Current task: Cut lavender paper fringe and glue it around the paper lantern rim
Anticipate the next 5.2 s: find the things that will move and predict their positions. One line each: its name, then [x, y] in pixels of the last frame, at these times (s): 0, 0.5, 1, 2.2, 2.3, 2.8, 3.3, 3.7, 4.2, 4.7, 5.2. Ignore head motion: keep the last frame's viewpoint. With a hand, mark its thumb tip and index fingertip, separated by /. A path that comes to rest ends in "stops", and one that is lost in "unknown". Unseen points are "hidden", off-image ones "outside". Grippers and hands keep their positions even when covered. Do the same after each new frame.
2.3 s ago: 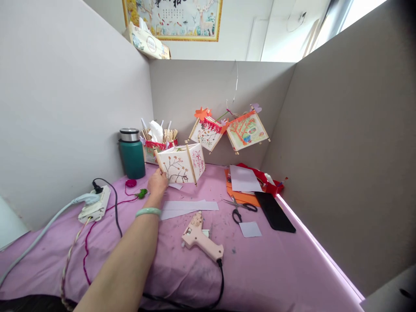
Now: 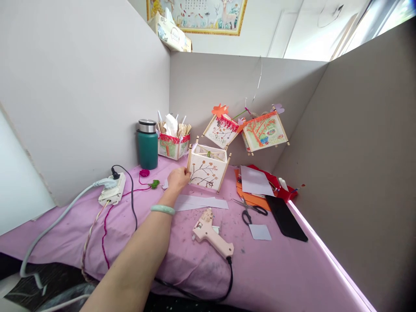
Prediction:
long lavender paper strip: [200, 202] [200, 202] [200, 202] [200, 202] [200, 202] [202, 201] [202, 201] [207, 189] [216, 204] [221, 193] [229, 174]
left hand: [188, 173]/[187, 174] [189, 173]/[186, 172] [188, 193]/[191, 193] [168, 140]/[170, 146] [169, 143]/[171, 150] [190, 204]/[192, 198] [192, 204]/[193, 197] [199, 175]/[196, 174] [195, 174]/[196, 176] [200, 198]/[205, 188] [212, 179]/[210, 179]

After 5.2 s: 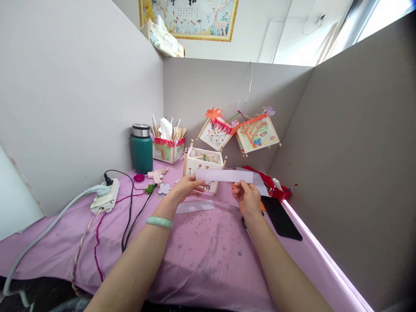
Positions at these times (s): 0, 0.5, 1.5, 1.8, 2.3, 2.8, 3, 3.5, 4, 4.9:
long lavender paper strip: [224, 176] [218, 167] [214, 168] stops
black-handled scissors: [246, 220] [246, 220] [246, 220] [246, 220] [245, 214] [241, 217] [239, 219] [234, 224] [237, 215] [245, 186]
small lavender paper rectangle: [255, 233] [255, 233] [255, 233] [255, 233] [255, 233] [257, 239] [255, 241] [253, 247] [251, 241] [240, 246]
left hand: [207, 182]/[205, 182] [199, 164]/[197, 168] [195, 165]/[194, 169] stops
right hand: [240, 179]/[244, 185] [237, 179]/[238, 182] [233, 179]/[235, 183] [234, 177]/[234, 180] [259, 215]/[255, 214] [248, 221]/[242, 212] [245, 221]/[240, 213] [245, 232]/[235, 217] [241, 221]/[232, 212] [241, 185]/[242, 181]

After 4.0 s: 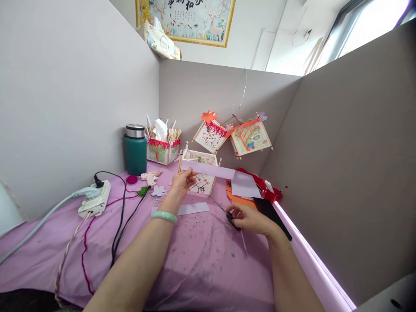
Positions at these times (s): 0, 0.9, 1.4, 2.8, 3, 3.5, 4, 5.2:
long lavender paper strip: [208, 170] [209, 170] [209, 172] [214, 182] [210, 180] [198, 169] stops
black-handled scissors: [231, 218] [238, 189] [233, 181] [238, 183] [232, 184] [222, 178] [223, 175] [222, 173]
small lavender paper rectangle: [244, 243] [233, 247] stops
left hand: [192, 169]/[191, 171] [192, 170]/[192, 171] [194, 170]/[193, 173] [209, 193]/[210, 178] [199, 181]/[200, 180] [189, 167]/[189, 166] [191, 166]/[190, 165] [179, 161]/[180, 162]
right hand: [234, 223]/[226, 214] [235, 187]/[235, 183] [228, 177]/[235, 175] [230, 180]/[237, 178] [224, 181]/[230, 178] [215, 174]/[222, 173] [216, 171]/[226, 169] [216, 171]/[225, 168]

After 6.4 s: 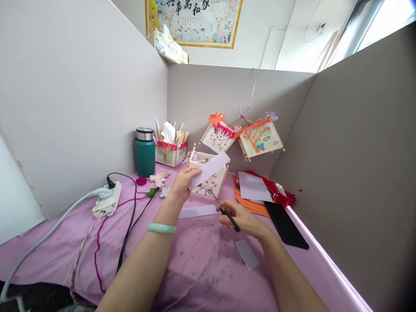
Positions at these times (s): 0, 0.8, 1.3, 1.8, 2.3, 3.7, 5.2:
long lavender paper strip: [209, 170] [215, 176] [215, 179] [216, 180] [216, 181] hidden [230, 186]
black-handled scissors: [225, 212] [220, 208] [219, 207] [218, 208] [217, 208] [218, 207] [247, 193]
left hand: [203, 170]/[202, 171] [210, 177]/[207, 178] [210, 178]/[206, 179] [210, 179]/[206, 180] [210, 179]/[205, 181] [199, 190]/[199, 189] [221, 184]/[217, 183]
right hand: [219, 218]/[218, 213] [211, 210]/[212, 205] [210, 211]/[211, 205] [209, 211]/[210, 206] [208, 211]/[210, 207] [208, 210]/[212, 206] [238, 187]/[244, 187]

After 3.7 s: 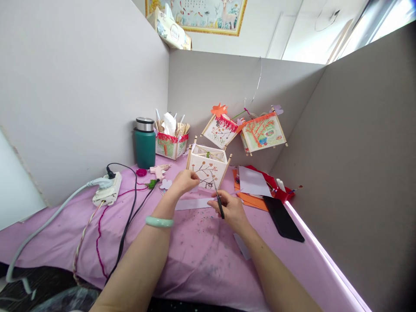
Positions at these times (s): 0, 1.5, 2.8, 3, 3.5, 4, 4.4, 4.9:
long lavender paper strip: hidden [232, 180] [209, 163] stops
black-handled scissors: [218, 200] [249, 187] [239, 190] [239, 191] [226, 196] stops
left hand: [200, 183]/[200, 182] [223, 178]/[218, 176] [214, 167]/[209, 172] stops
right hand: [209, 202]/[212, 199] [240, 181]/[245, 181] [230, 184]/[234, 184] [229, 184]/[234, 184] [220, 187]/[220, 190] stops

